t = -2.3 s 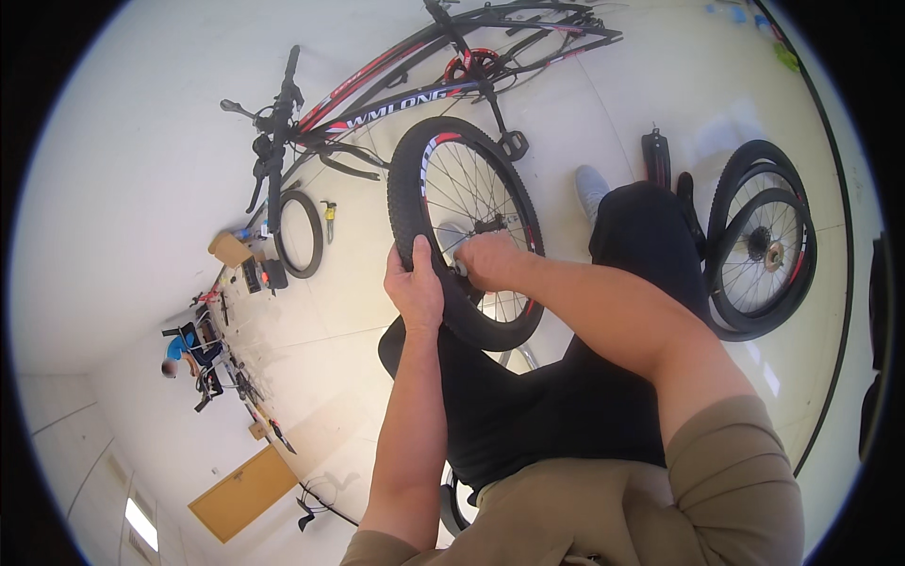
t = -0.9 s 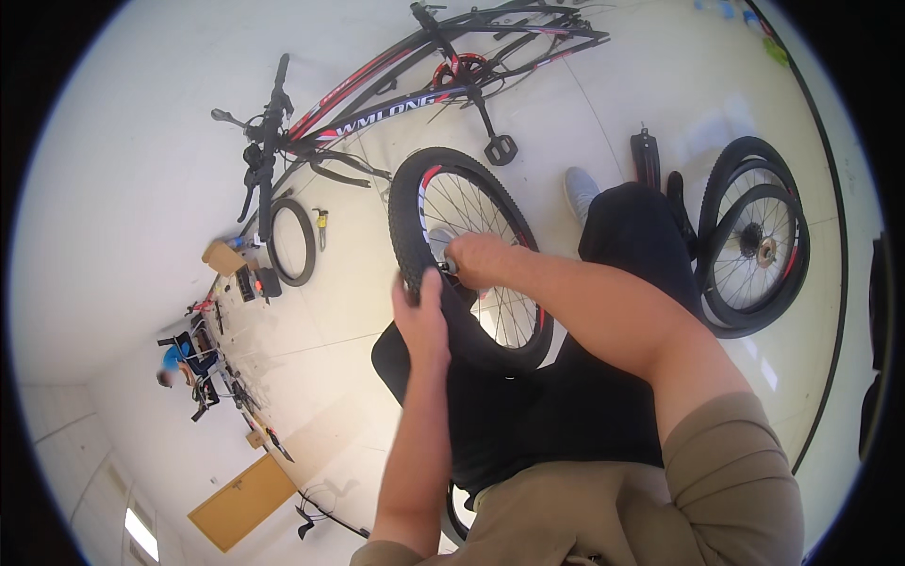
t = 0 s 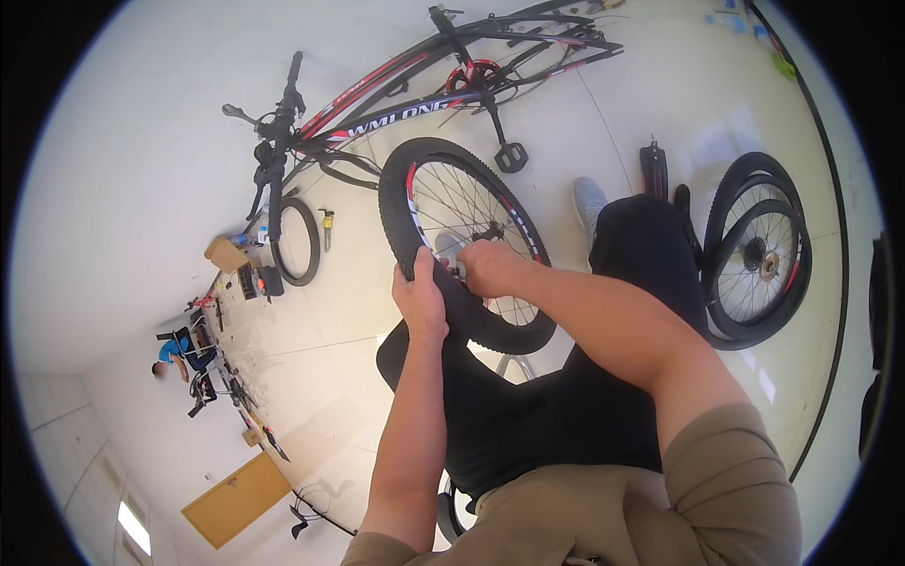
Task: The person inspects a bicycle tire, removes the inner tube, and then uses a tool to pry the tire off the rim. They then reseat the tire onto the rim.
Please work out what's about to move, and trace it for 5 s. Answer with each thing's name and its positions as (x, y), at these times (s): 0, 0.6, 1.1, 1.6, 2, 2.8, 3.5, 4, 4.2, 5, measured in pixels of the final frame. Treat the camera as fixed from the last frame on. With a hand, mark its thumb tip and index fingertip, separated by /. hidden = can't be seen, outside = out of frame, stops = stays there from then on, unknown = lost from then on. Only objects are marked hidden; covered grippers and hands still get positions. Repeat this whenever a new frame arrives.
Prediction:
spoked bicycle wheel with black knobby tire: (468, 243) (479, 259) (488, 263) (484, 265) (470, 272) (451, 267) (462, 261) stops
gray-handled prying tool: (457, 267) (454, 250) (459, 235) (491, 216) (504, 176) (542, 290) (563, 229) (564, 223) stops
left hand: (425, 248)/(428, 253) (458, 294)/(458, 292) (474, 312)/(471, 310) (468, 313)/(464, 311) (443, 296)/(445, 300) (409, 259)/(430, 253) (426, 252)/(432, 247) (428, 246)/(435, 237) (427, 244)/(434, 241) (421, 255)/(432, 248)
right hand: (471, 281)/(471, 271) (470, 263)/(470, 254) (473, 246)/(473, 237) (497, 232)/(496, 228) (499, 200)/(502, 197) (534, 312)/(525, 272) (555, 246)/(553, 209) (554, 237)/(554, 201) stops

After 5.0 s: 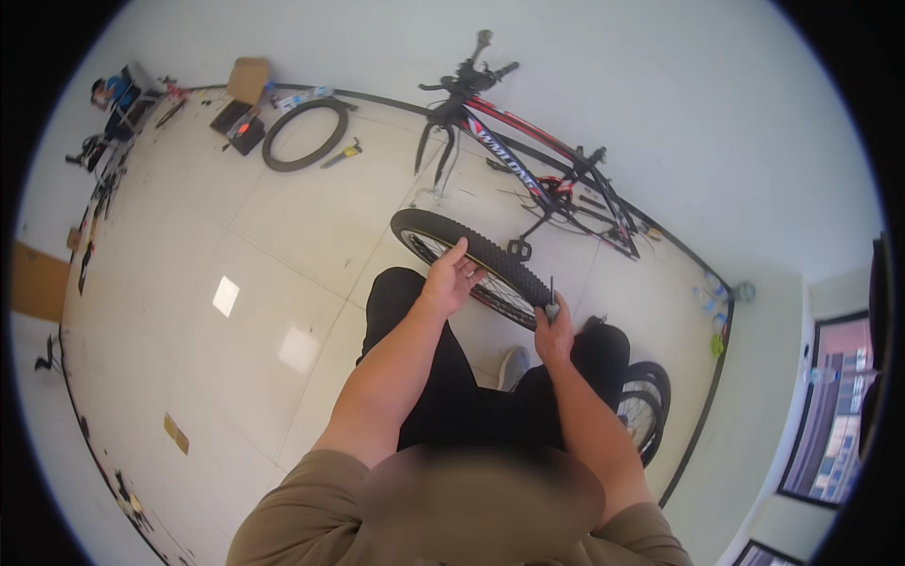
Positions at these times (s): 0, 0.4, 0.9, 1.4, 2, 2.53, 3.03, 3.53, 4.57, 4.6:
spoked bicycle wheel with black knobby tire: (474, 270) (474, 270) (471, 270) (475, 271) (473, 267) (480, 273) (483, 275) (478, 275) (499, 276) (496, 276)
gray-handled prying tool: (552, 306) (546, 307) (549, 306) (557, 305) (535, 293) (550, 274) (553, 283) (544, 281) (577, 291) (574, 290)
left hand: (466, 241)/(470, 244) (464, 245)/(462, 249) (468, 246)/(464, 252) (471, 244)/(477, 246) (480, 250)/(487, 252) (480, 258)/(466, 244) (491, 273)/(487, 232) (476, 264)/(462, 218) (464, 267)/(464, 228) (464, 268)/(464, 230)
right hand: (539, 310)/(555, 292) (534, 312)/(552, 295) (535, 309)/(553, 293) (542, 308)/(559, 292) (526, 303)/(538, 269) (546, 288)/(548, 257) (547, 296)/(552, 268) (539, 295)/(544, 266) (569, 300)/(575, 271) (570, 301)/(576, 272)

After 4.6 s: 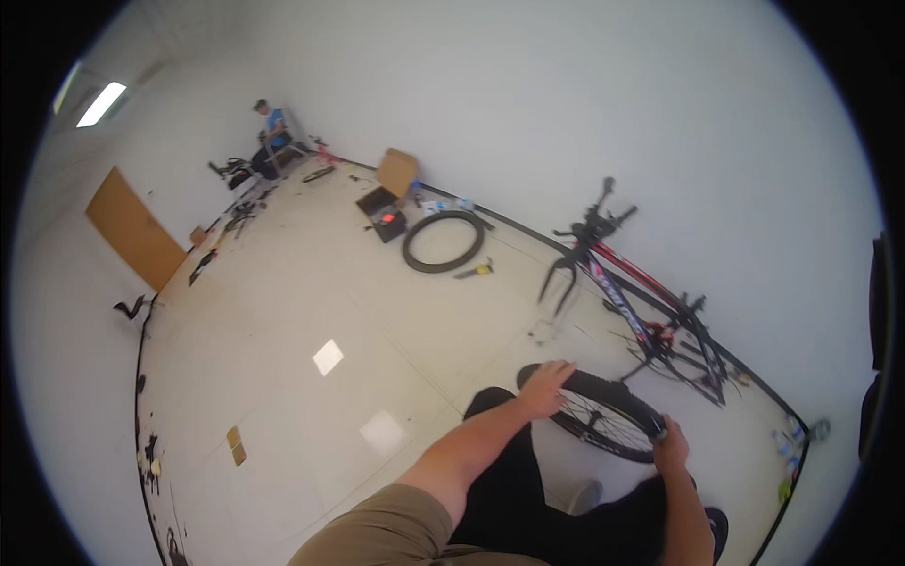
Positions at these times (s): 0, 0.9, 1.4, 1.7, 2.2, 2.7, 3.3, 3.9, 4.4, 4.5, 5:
spoked bicycle wheel with black knobby tire: (593, 412) (625, 424) (613, 427) (609, 425) (605, 422) stops
gray-handled prying tool: (659, 433) (636, 442) (607, 440) (602, 439) stops
left hand: (566, 399)/(573, 366) (610, 436)/(605, 421) (579, 447)/(573, 439) (571, 447)/(567, 439) (576, 449)/(573, 441) stops
right hand: (653, 443)/(664, 416) (618, 435)/(623, 424) (589, 437)/(592, 424) (588, 427)/(589, 419) stops

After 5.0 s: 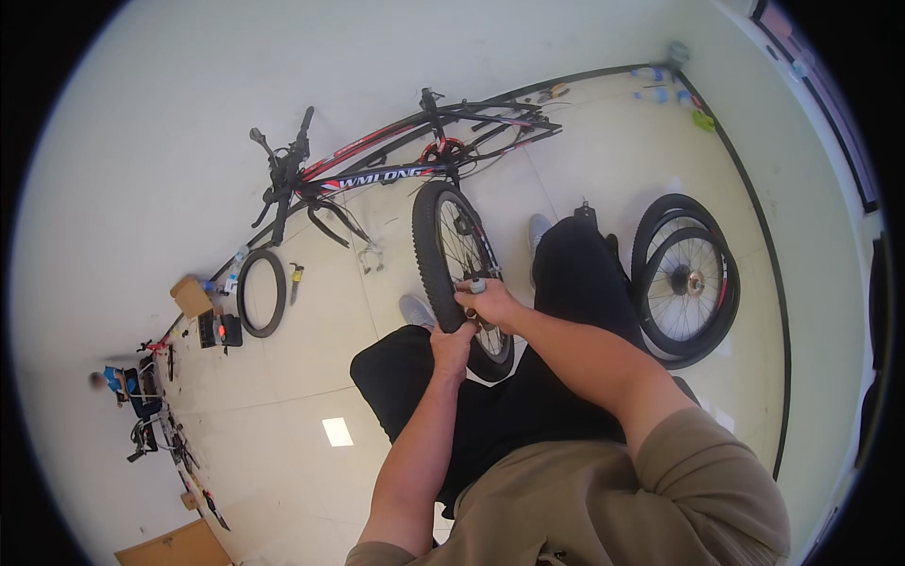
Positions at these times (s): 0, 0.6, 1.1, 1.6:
spoked bicycle wheel with black knobby tire: (462, 275) (460, 275) (438, 280) (439, 277)
left hand: (474, 319)/(467, 311) (469, 318)/(464, 312) (458, 322)/(452, 318) (463, 309)/(437, 307)
right hand: (456, 296)/(455, 288) (455, 299)/(451, 291) (446, 310)/(436, 297) (455, 298)/(449, 288)

